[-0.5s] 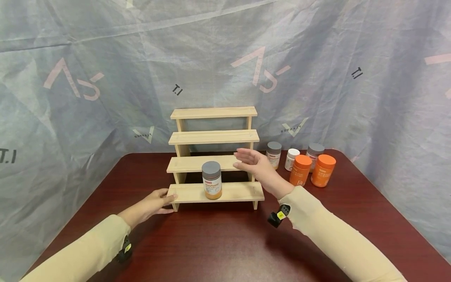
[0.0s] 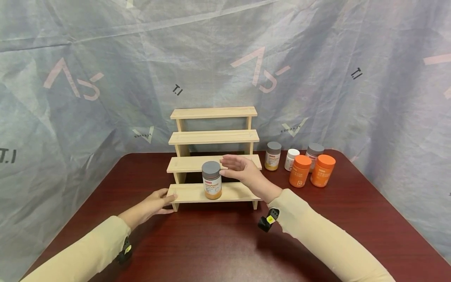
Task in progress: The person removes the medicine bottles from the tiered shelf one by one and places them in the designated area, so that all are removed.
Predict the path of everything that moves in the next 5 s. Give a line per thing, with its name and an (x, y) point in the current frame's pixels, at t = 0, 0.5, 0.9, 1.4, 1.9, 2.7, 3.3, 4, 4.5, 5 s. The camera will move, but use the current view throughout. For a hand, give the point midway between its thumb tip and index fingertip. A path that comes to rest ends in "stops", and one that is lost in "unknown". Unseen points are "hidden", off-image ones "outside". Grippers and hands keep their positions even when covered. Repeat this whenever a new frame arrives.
gray-capped medicine bottle with white and orange label: (212, 180) (212, 180) (212, 180) (213, 182) (219, 180) (240, 178) (257, 176) (268, 174) (274, 171) (276, 169)
right hand: (224, 164) (211, 173) (212, 173) (213, 174) (219, 172) (241, 169) (260, 166) (272, 164) (276, 162) (279, 161)

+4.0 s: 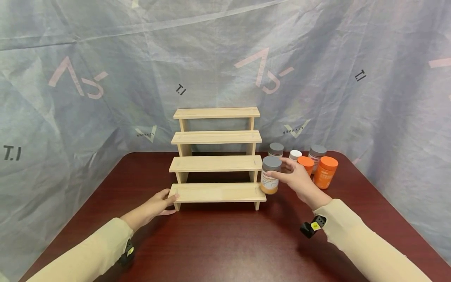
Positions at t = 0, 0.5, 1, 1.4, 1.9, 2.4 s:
gray-capped medicine bottle with white and orange label: (271, 175) (277, 172) stops
right hand: (274, 165) (279, 163) (281, 162) stops

